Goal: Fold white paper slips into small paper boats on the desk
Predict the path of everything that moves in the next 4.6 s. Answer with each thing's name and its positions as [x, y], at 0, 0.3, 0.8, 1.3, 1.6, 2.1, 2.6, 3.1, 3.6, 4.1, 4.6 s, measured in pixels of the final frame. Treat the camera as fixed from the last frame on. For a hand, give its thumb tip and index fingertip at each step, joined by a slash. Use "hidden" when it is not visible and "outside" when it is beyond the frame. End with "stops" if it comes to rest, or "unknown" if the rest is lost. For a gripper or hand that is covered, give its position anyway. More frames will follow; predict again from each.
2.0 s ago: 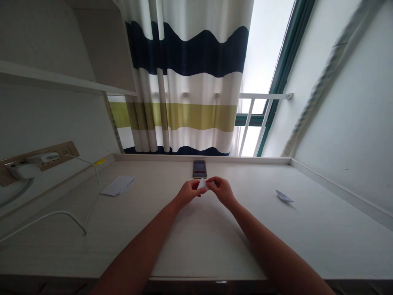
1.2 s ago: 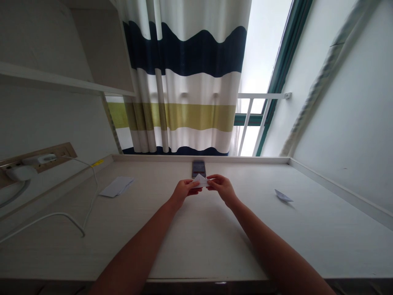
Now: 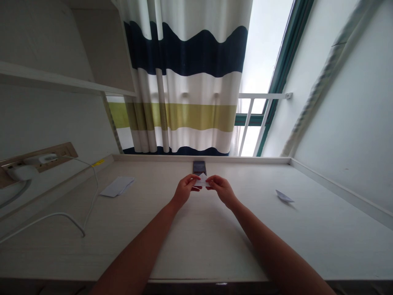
left hand: [198, 179]/[200, 179] [203, 185]/[203, 183] [203, 185]/[203, 181] [201, 184]/[202, 179] [200, 184]/[201, 178] [200, 183]/[201, 178] [201, 184]/[202, 178] [200, 182]/[201, 179] [203, 185]/[204, 184] [204, 185]/[204, 186] [202, 183]/[204, 186]

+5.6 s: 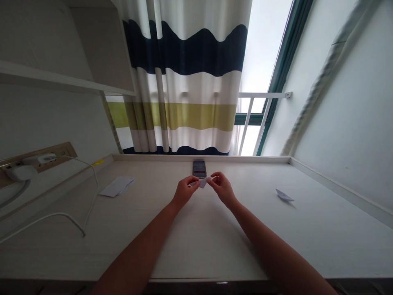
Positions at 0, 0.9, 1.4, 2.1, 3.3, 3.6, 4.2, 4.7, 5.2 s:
left hand: [200, 183]/[200, 184] [205, 186]/[204, 185] [205, 186]/[203, 184] [206, 187]/[204, 184] [208, 190]/[206, 184] [205, 188]/[205, 181] [199, 184]/[202, 181] [199, 183]/[202, 182] [203, 183]/[202, 182]
right hand: [207, 180]/[211, 178] [205, 184]/[206, 183] [204, 184]/[206, 183] [204, 184]/[204, 182] [208, 186]/[207, 185] [205, 185]/[205, 183] stops

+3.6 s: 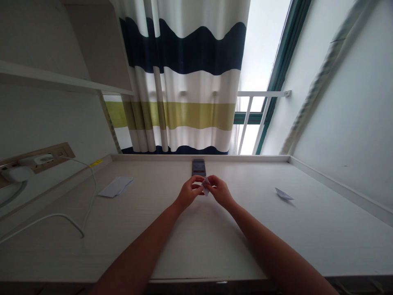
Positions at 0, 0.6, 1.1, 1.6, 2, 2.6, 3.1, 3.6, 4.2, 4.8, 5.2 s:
left hand: [204, 187]/[204, 181] [198, 183]/[201, 181] [198, 182]/[202, 182] [203, 182]/[202, 182] [206, 185]/[204, 186] [204, 184]/[203, 187] [202, 181]/[201, 184] [203, 184]/[204, 183] [202, 182]/[202, 183] [205, 185]/[205, 183] [204, 186]/[203, 183]

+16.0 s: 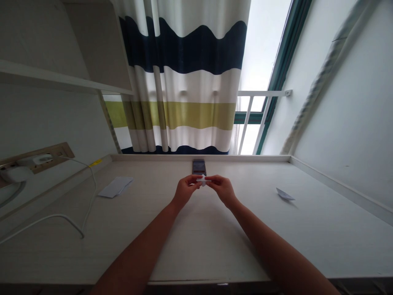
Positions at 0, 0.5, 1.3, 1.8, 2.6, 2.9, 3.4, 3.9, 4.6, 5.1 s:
left hand: [202, 183]/[203, 177] [202, 183]/[203, 179] [202, 182]/[203, 181] [203, 184]/[203, 182] [202, 182]/[201, 182] [201, 181]/[201, 181] [205, 187]/[203, 184] [207, 191]/[205, 184] [206, 187]/[201, 180] [203, 185]/[202, 180]

